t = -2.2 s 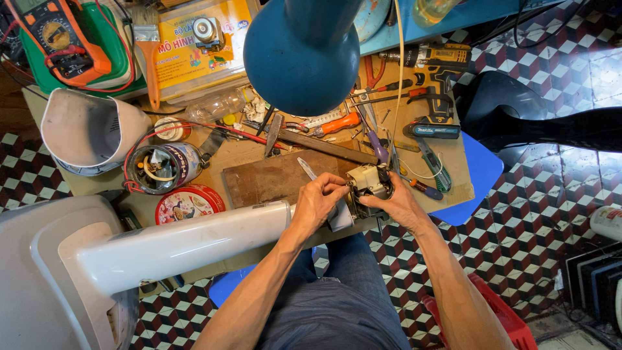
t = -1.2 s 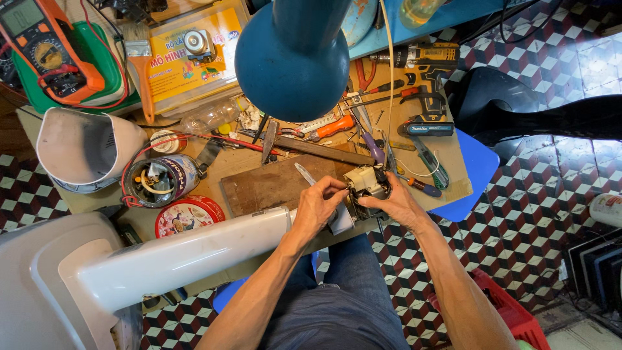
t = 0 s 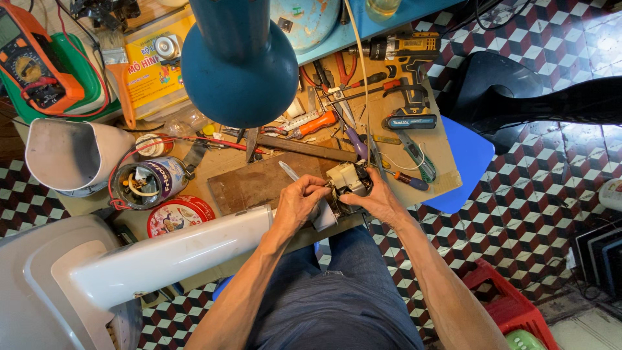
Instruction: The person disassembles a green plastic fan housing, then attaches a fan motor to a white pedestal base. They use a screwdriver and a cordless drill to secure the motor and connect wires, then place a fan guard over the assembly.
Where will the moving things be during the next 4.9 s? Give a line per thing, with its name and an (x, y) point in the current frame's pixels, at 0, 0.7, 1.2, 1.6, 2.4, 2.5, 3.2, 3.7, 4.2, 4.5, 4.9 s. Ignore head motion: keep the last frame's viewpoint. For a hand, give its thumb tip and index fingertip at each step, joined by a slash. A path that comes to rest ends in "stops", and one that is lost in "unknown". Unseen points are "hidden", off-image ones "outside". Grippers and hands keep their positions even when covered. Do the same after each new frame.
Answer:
fan motor with cream gearbox: (349, 185) (349, 185) (349, 184) (348, 185) (350, 186) (350, 185) (349, 187) (349, 187) (350, 186) (372, 183) (368, 180)
left hand: (327, 191)/(325, 185) (325, 185)/(325, 188) (324, 179)/(321, 193) (326, 184)/(321, 192) (329, 189)/(327, 192) (329, 189)/(325, 187) (326, 183)/(320, 193) (327, 191)/(324, 186) (328, 187)/(323, 189) (378, 152)/(373, 133) (438, 86)/(396, 66)
right hand: (343, 199)/(361, 169) (343, 200)/(361, 168) (343, 201)/(363, 168) (343, 201)/(363, 169) (344, 202)/(363, 169) (344, 202)/(362, 170) (343, 201)/(361, 171) (343, 204)/(363, 172) (344, 203)/(366, 172) (351, 201)/(365, 168) (362, 200)/(371, 167)

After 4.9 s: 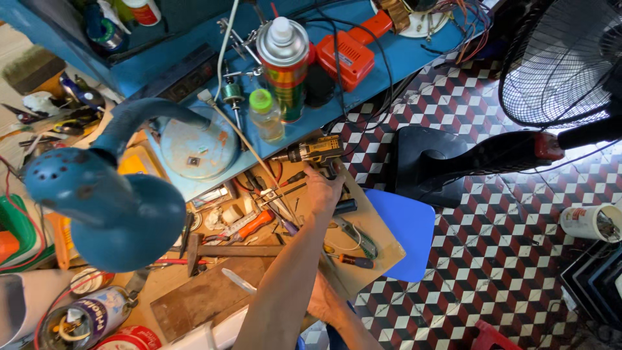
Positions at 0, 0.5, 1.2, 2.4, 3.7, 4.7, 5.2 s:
yellow and black cordless drill: (326, 163) (342, 174) outside outside outside outside outside
left hand: (341, 170)/(302, 160) (359, 189)/(323, 164) outside outside outside outside outside

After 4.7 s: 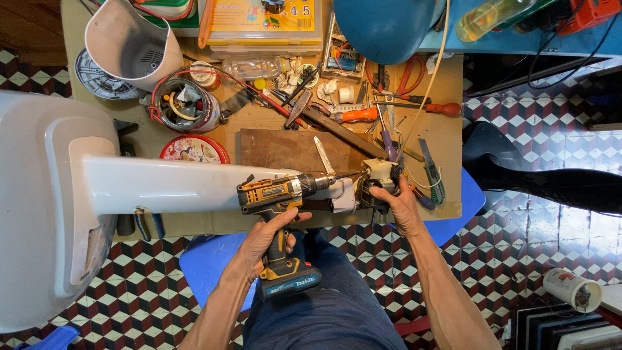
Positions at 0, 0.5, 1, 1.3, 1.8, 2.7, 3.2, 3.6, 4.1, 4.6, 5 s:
yellow and black cordless drill: (277, 216) (274, 211) (270, 209) (270, 207) (271, 205) (271, 203) (272, 205) (273, 204) (276, 199) stops
fan motor with cream gearbox: (378, 181) (379, 182) (377, 183) (377, 182) (377, 181) (374, 180) (369, 171) (368, 168) (371, 167) (370, 171) (372, 173)
white fan pedestal base: (108, 185) (108, 185) (108, 185) (108, 185) (108, 185) (108, 185) (111, 175) (116, 162) stops
left hand: (294, 212)/(305, 217) (289, 204)/(301, 206) (287, 205)/(298, 207) (289, 204)/(296, 213) (289, 204)/(299, 217) (291, 204)/(298, 200) (291, 205)/(295, 201) (294, 203)/(296, 201) (293, 191)/(298, 200) (291, 189)/(297, 203) (299, 201)/(303, 208)
right hand: (373, 191)/(387, 172) (375, 192)/(383, 172) (372, 194)/(380, 175) (373, 193)/(380, 174) (372, 194)/(382, 174) (371, 189)/(379, 170) (364, 181)/(385, 163) (347, 177)/(392, 165) (352, 178)/(390, 165) (365, 175)/(387, 168) (367, 177)/(379, 167)

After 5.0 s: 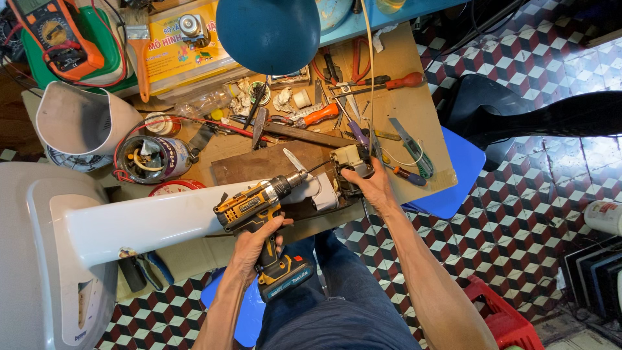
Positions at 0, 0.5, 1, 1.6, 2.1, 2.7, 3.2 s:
yellow and black cordless drill: (260, 227) (257, 228) (256, 226) (254, 221) (254, 215) (249, 210) (254, 213)
left hand: (277, 218)/(288, 223) (276, 219)/(288, 226) (273, 217)/(286, 221) (273, 214)/(283, 215) (273, 208)/(283, 210) (267, 201)/(279, 207) (271, 209)/(282, 212)
right hand: (344, 173)/(358, 158) (345, 175)/(361, 155) (345, 174)/(362, 155) (344, 176)/(372, 152) (348, 171)/(370, 152) (328, 172)/(335, 178) (333, 177)/(338, 180)

